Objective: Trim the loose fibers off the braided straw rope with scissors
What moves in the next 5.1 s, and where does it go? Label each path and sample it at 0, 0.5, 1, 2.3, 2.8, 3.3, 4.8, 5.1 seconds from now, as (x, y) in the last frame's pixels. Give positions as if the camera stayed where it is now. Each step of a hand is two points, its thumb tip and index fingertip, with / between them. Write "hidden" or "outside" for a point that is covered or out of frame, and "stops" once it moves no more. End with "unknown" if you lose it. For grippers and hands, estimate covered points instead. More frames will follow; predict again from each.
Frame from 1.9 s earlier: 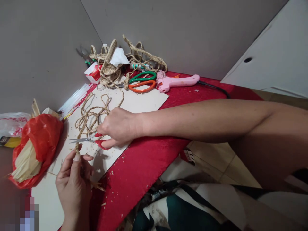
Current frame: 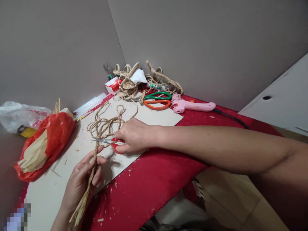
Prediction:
small red-handled scissors: (109, 141) (110, 152) (110, 150) (107, 145) (106, 139) (102, 129) (101, 140) (106, 146)
long braided straw rope: (103, 127) (101, 131) (102, 132) (99, 132) (100, 131) (94, 130) (82, 139) (90, 133)
left hand: (97, 158)/(100, 148) (98, 158)/(96, 156) (99, 159)/(98, 156) (93, 158)/(94, 153) (93, 159)/(96, 150) (109, 162)/(107, 156) (80, 162)/(82, 146) (89, 159)/(90, 149)
right hand: (117, 148)/(123, 144) (118, 158)/(124, 147) (119, 156)/(125, 146) (116, 151)/(126, 147) (113, 145)/(123, 145) (91, 133)/(100, 137) (99, 154)/(105, 139) (112, 156)/(113, 139)

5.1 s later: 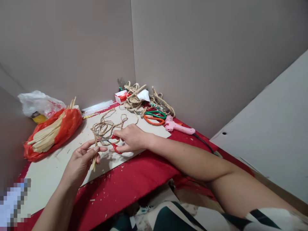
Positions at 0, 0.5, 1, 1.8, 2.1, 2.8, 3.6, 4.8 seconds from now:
small red-handled scissors: (111, 142) (111, 142) (111, 145) (112, 145) (111, 137) (114, 136) (122, 118) (130, 109)
long braided straw rope: (103, 129) (106, 127) (106, 128) (105, 128) (104, 128) (106, 129) (109, 128) (110, 129)
left hand: (99, 147)/(100, 141) (104, 148)/(105, 146) (104, 150)/(105, 151) (104, 152)/(105, 150) (100, 150)/(103, 143) (112, 158)/(113, 153) (114, 154)/(122, 155) (109, 154)/(110, 157)
right hand: (114, 150)/(117, 138) (116, 150)/(118, 138) (116, 151)/(120, 142) (118, 150)/(123, 148) (116, 143)/(121, 142) (107, 139)/(110, 143) (120, 119)/(115, 128) (128, 105)/(127, 113)

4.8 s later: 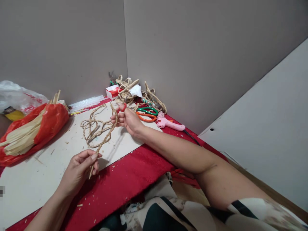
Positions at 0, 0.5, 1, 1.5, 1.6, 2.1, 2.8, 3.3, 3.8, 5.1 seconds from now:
small red-handled scissors: (121, 105) (124, 106) (110, 121) (104, 131) (104, 132) (104, 132) (99, 146) (101, 139) (106, 144) (107, 124)
long braided straw rope: (98, 128) (96, 127) (96, 129) (94, 129) (93, 129) (93, 128) (93, 130) (91, 129) (91, 129) hidden
left hand: (98, 155)/(98, 158) (86, 150)/(87, 150) (90, 153)/(90, 153) (79, 151)/(78, 156) (75, 150)/(72, 154) (39, 140)/(52, 137) (78, 144)/(82, 147) (76, 144)/(79, 149) (97, 148)/(103, 153) unknown
right hand: (119, 101)/(118, 110) (116, 105)/(120, 106) (102, 127)/(108, 122) (96, 141)/(105, 136) (95, 140)/(104, 136) (96, 142)/(103, 136) (96, 160)/(98, 147) (93, 155)/(99, 143) (101, 155)/(103, 145) (104, 134)/(106, 125)

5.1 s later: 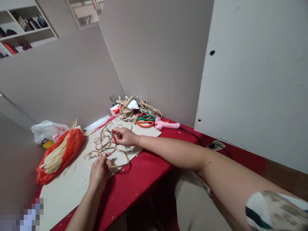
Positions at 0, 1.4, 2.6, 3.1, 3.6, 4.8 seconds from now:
small red-handled scissors: (114, 135) (112, 127) (147, 144) (148, 145) (143, 143) (108, 117)
right hand: (112, 143)/(113, 137) (116, 134)/(116, 129) (146, 151)/(150, 150) (146, 151)/(150, 150) (137, 151)/(144, 151) (103, 112)/(107, 122)

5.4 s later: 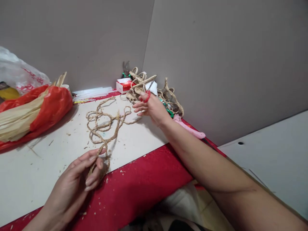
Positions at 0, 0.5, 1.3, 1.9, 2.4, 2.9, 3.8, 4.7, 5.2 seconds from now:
small red-handled scissors: (147, 94) (115, 143) (116, 150) (116, 149) (116, 144) (113, 150) (116, 148) (116, 148) (115, 150)
left hand: (97, 156)/(103, 154) (94, 156)/(97, 146) (99, 159)/(98, 147) (101, 158)/(100, 147) (97, 156)/(97, 146) (98, 154)/(98, 145) unknown
right hand: (138, 94)/(137, 100) (120, 154)/(125, 148) (125, 156)/(130, 147) (126, 154)/(131, 149) (125, 150)/(131, 147) (123, 155)/(129, 148) (126, 153)/(131, 150) (126, 153)/(132, 151) (126, 156)/(132, 150)

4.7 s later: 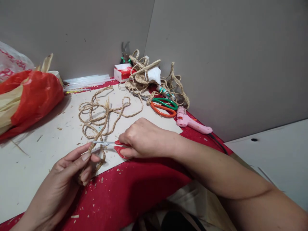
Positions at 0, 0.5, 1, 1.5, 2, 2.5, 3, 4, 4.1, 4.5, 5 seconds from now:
small red-handled scissors: (111, 145) (110, 148) (110, 140) (109, 151) (109, 147) (110, 137) (107, 150) (110, 149) (110, 150) (110, 153) (111, 154)
left hand: (93, 155)/(93, 145) (93, 158)/(95, 153) (91, 159)/(89, 142) (91, 156)/(91, 151) (94, 158)/(88, 145) (95, 160)/(88, 140) (94, 160)/(89, 152) (89, 157)/(86, 148) unknown
right hand: (122, 151)/(130, 148) (122, 155)/(129, 148) (121, 143)/(128, 143) (120, 158)/(126, 148) (119, 152)/(127, 145) (119, 144)/(126, 141) (118, 155)/(125, 145) (121, 153)/(129, 148) (121, 154)/(128, 147) (123, 158)/(129, 151) (123, 158)/(131, 154)

